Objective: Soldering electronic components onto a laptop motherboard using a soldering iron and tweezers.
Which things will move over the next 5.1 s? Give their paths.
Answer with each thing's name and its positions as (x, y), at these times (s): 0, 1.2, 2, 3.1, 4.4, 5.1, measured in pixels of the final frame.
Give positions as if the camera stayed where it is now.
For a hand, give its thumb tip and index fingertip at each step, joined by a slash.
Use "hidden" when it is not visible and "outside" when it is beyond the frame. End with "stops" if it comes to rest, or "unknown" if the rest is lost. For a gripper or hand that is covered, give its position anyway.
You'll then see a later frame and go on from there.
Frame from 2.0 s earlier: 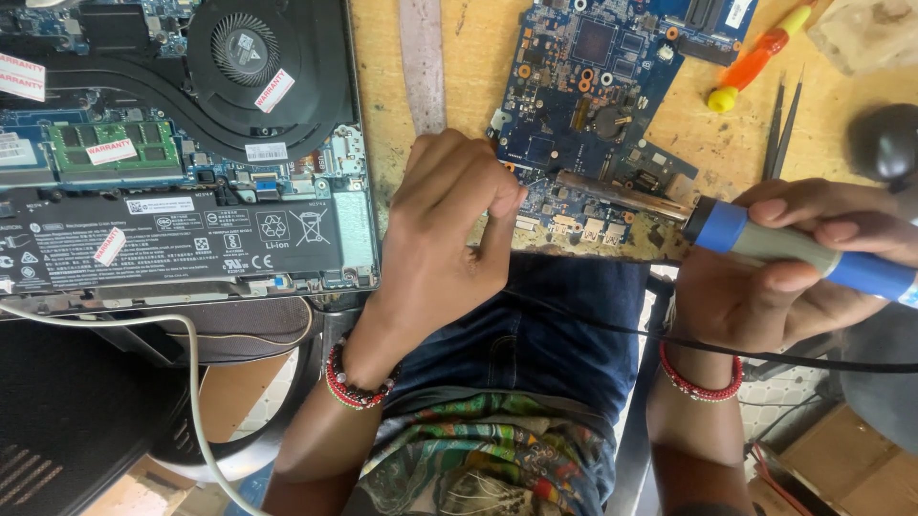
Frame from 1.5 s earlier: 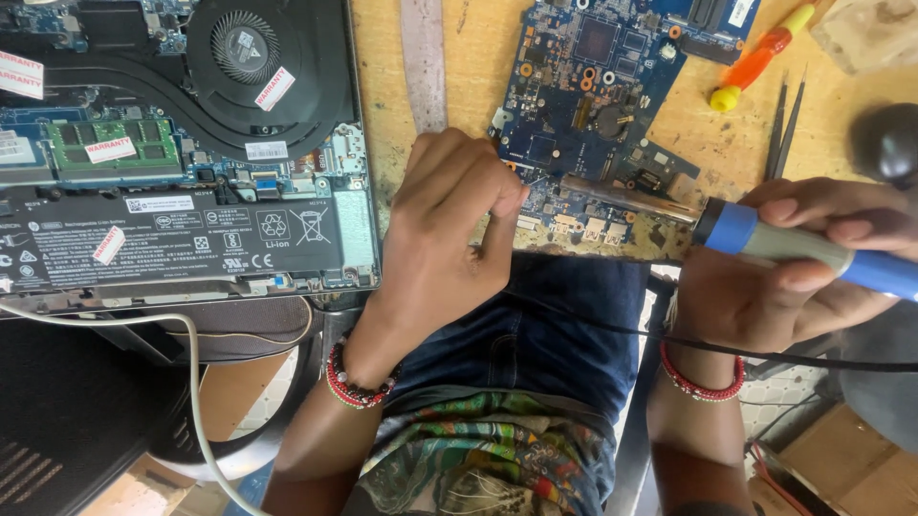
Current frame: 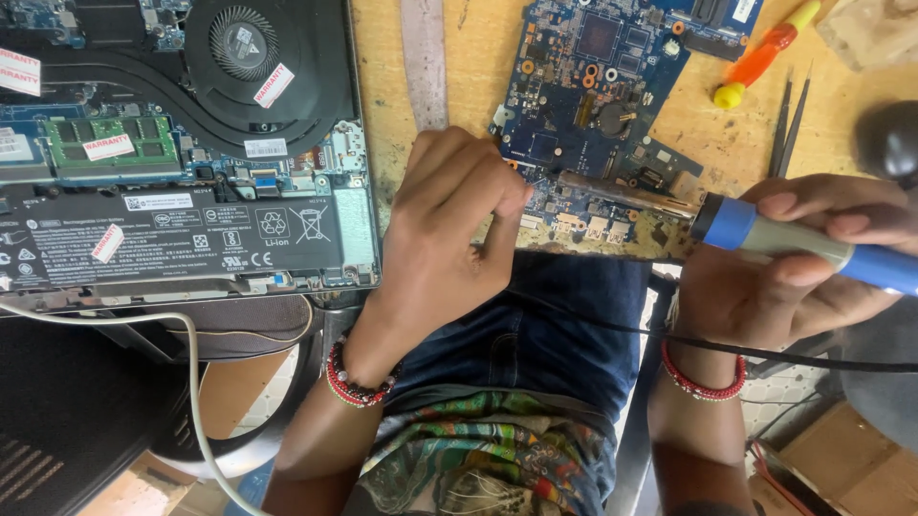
left hand: (510, 179)/(494, 224) (451, 139)/(464, 159) (442, 147)/(462, 161) (458, 140)/(481, 113) (494, 149)/(508, 129) (495, 151)/(509, 131)

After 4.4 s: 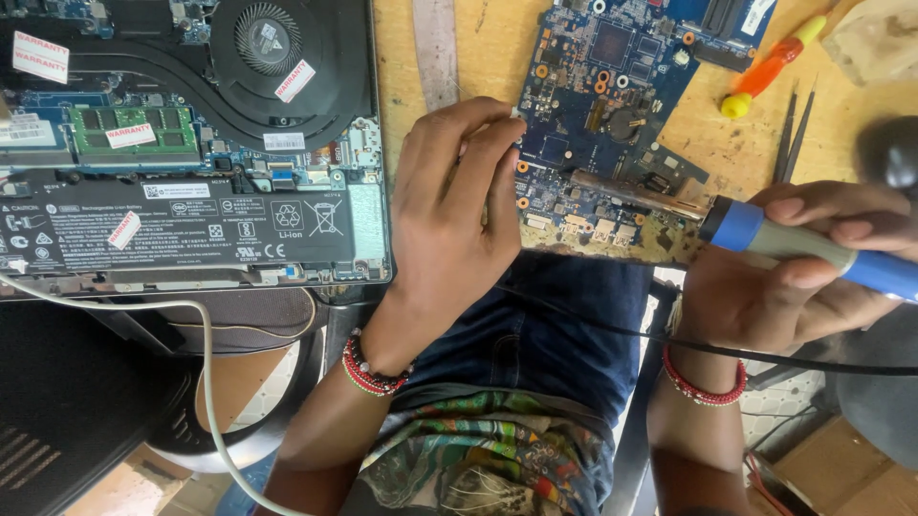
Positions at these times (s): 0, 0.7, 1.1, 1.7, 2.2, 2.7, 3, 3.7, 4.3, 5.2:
blue and grey soldering iron: (733, 225) (734, 226) (740, 226) (733, 227) (740, 223) (746, 219) (747, 216) (755, 220) (731, 232) (751, 222)
right hand: (818, 263)/(853, 242) (814, 262)/(852, 246) (826, 264)/(857, 247) (816, 267)/(848, 248) (824, 261)/(856, 246) (830, 266)/(867, 246) (833, 263)/(865, 244) (847, 261)/(876, 240) (822, 267)/(845, 254) (838, 269)/(884, 258)

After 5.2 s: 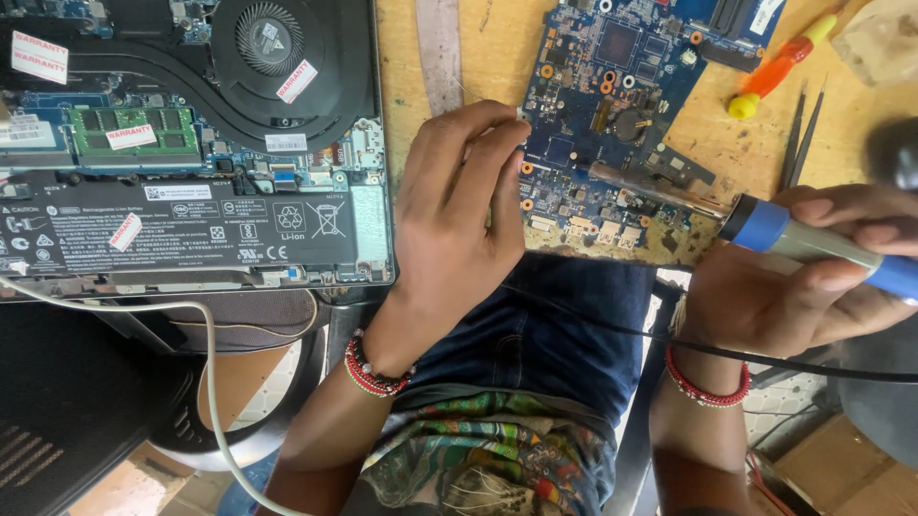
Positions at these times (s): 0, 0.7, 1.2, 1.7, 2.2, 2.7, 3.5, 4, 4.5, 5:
blue and grey soldering iron: (757, 225) (749, 226) (795, 209) (708, 193) (536, 150) (478, 140) (469, 133) (461, 134) stops
black tweezers: (799, 148) (799, 148) (799, 148) (799, 148) (794, 178) (846, 176) (721, 195) (699, 226) (692, 212) (692, 214)
left hand: (513, 149)/(528, 130) (514, 149)/(528, 130) (472, 146)/(456, 91) (713, 391)/(697, 249) (578, 264)/(568, 202) (525, 229)/(525, 207) (514, 217)/(520, 191) stops
right hand: (846, 273)/(892, 262) (843, 268)/(860, 249) (860, 275)/outside (683, 264)/(699, 269) (825, 205)/(869, 179) (874, 190)/outside (699, 199)/(708, 177) (662, 215)/(679, 204) (651, 207)/(672, 202) (650, 208)/(674, 203)

